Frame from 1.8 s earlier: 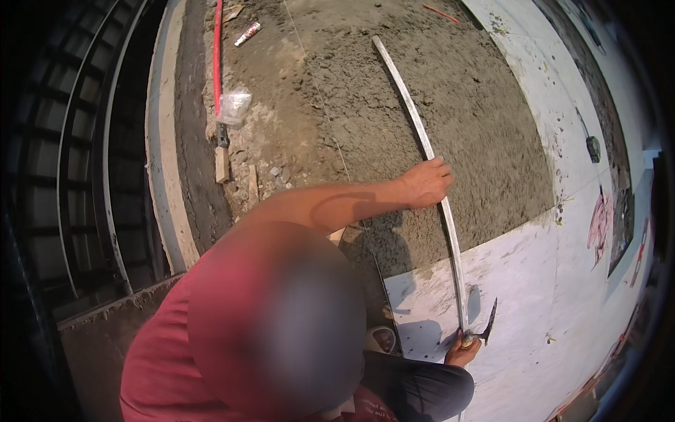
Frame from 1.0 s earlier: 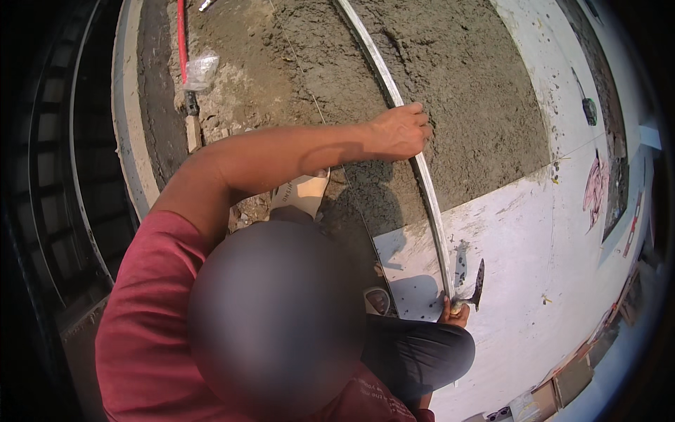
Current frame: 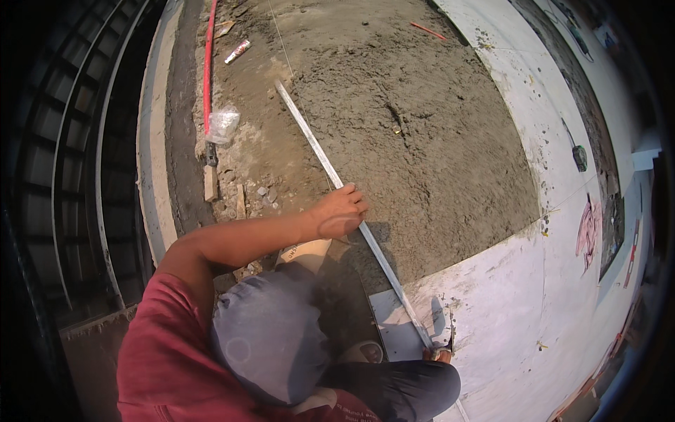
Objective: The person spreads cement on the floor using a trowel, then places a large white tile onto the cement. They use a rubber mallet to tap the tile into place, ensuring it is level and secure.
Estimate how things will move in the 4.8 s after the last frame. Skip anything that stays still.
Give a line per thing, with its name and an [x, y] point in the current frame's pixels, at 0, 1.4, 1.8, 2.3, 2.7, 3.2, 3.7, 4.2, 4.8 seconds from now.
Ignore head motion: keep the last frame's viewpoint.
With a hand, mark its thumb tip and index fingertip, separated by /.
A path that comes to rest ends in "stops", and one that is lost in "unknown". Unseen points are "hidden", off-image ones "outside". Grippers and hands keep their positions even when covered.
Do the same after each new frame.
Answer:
long aluminum straightedge: [369, 237] [462, 240] [530, 269] [568, 230] stops
trowel with wooden handle: [450, 340] [497, 332] [530, 341] [531, 273] [382, 131] [470, 168] [467, 93] [481, 77] [479, 73]
left hand: [355, 219]/[354, 215] [456, 199]/[473, 185] [319, 166]/[313, 102] [255, 325]/[224, 284] [362, 395]/[350, 329] [375, 372]/[381, 297] unknown
right hand: [429, 347]/[440, 350] [475, 335]/[480, 341] [510, 338]/[510, 344] [508, 302]/[518, 297] [392, 146]/[401, 145] [480, 164]/[469, 167] [462, 95]/[455, 102] [491, 100]/[498, 101] [486, 82]/[495, 94]

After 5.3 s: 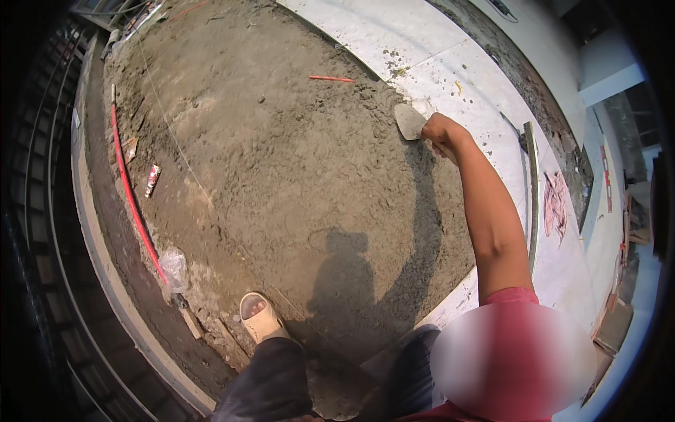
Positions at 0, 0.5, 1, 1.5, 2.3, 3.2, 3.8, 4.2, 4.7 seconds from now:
trowel with wooden handle: [411, 123] [433, 141] [403, 112] [435, 134] [304, 181] [254, 234] [354, 327] [365, 362] [455, 291]
right hand: [433, 144]/[437, 148] [443, 143]/[433, 155] [412, 112]/[422, 130] [428, 144]/[434, 150] [302, 218]/[309, 205] [263, 240]/[277, 249] [373, 342]/[382, 327] [390, 377]/[394, 369] [461, 318]/[466, 309]

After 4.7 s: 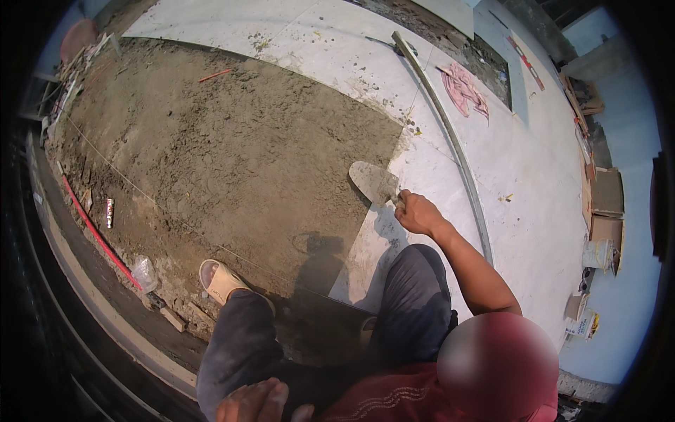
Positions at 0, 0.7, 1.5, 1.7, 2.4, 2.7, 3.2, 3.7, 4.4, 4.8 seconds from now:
trowel with wooden handle: [378, 186] [300, 61] [359, 88] [398, 114] [418, 123] [409, 129] [357, 238] [327, 306] [457, 238] [463, 239]
left hand: [298, 406]/[274, 386] [280, 379]/[255, 358] [256, 352]/[237, 333] [279, 377]/[257, 356] [302, 408]/[278, 391] [313, 415]/[286, 396] [298, 418]/[278, 401] [299, 416]/[281, 400] [263, 355]/[235, 333] [220, 318]/[199, 302]
right hand: [397, 207]/[401, 199] [314, 80]/[318, 69] [379, 107]/[379, 97] [417, 136]/[417, 127] [444, 135]/[445, 134] [429, 141]/[431, 139] [388, 266]/[394, 254] [364, 318]/[355, 301] [449, 272]/[456, 271] [442, 349]/[456, 324]

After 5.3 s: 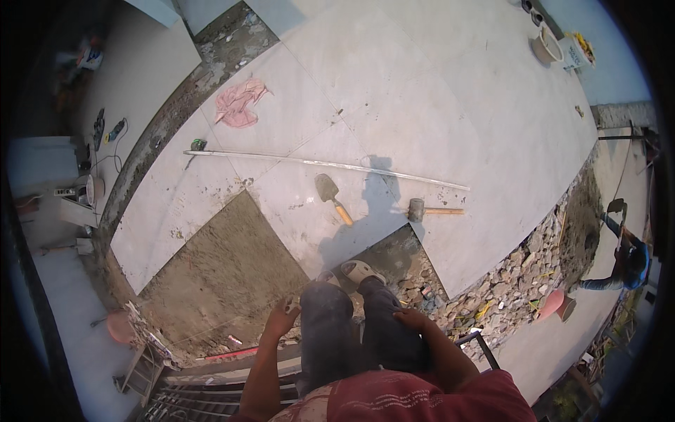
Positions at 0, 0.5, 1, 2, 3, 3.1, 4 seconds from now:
left hand: [300, 308]/[289, 299] [304, 289]/[294, 291] [361, 12]/[343, 12] outside outside outside outside
right hand: [391, 317]/[395, 311] [483, 188]/[479, 188] [500, 146]/[496, 151] outside outside outside outside

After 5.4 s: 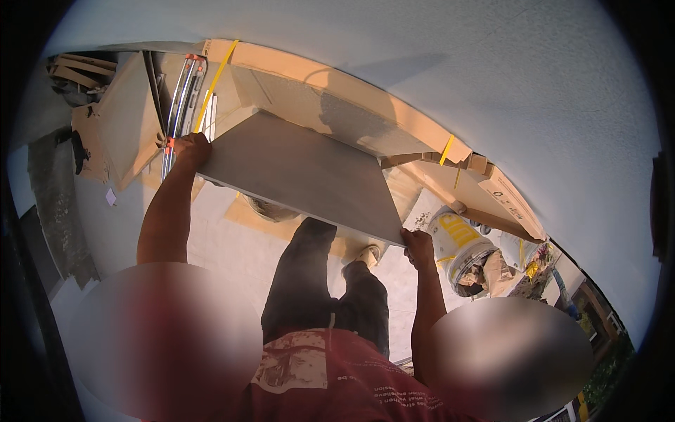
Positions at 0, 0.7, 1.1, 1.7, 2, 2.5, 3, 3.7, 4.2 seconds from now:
large white square tile: [301, 172] [296, 177] [298, 180] [364, 252] [395, 307] [403, 340] [405, 352] [415, 367] [419, 370]
left hand: [198, 147]/[194, 145] [194, 159]/[182, 158] [200, 169]/[182, 169] [364, 250]/[348, 226] [433, 306]/[432, 289] [452, 339]/[453, 333] [448, 363]/[450, 359] [446, 377]/[448, 373] [448, 381]/[451, 379]
right hand: [404, 229]/[405, 244] [381, 220]/[384, 225] [379, 225]/[381, 228] [384, 312]/[382, 309] [375, 356]/[370, 354] [368, 375]/[362, 373] [365, 375]/[358, 373] [382, 389]/[375, 389] [389, 385]/[382, 383]

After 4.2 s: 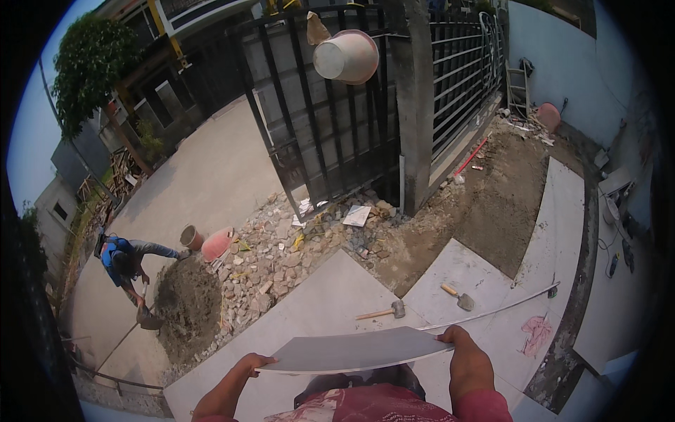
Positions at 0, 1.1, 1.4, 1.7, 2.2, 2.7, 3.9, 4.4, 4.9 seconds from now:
large white square tile: [355, 351] [358, 237] [381, 228] [401, 221] [411, 217] [426, 195] [435, 244] [466, 238] [486, 217]
left hand: [278, 358]/[270, 365] [296, 214]/[291, 221] [314, 207]/[311, 213] [335, 205]/[330, 213] [348, 200]/[347, 206] [385, 187]/[380, 192] [380, 228]/[367, 232] [428, 199]/[420, 197] [482, 168]/[474, 167]
right hand: [434, 340]/[446, 335] [421, 261]/[429, 268] [433, 247]/[439, 254] [448, 234]/[454, 239] [458, 230]/[463, 233] [444, 198]/[439, 209] [482, 229]/[478, 233] [492, 280]/[485, 282] [475, 261]/[468, 266]

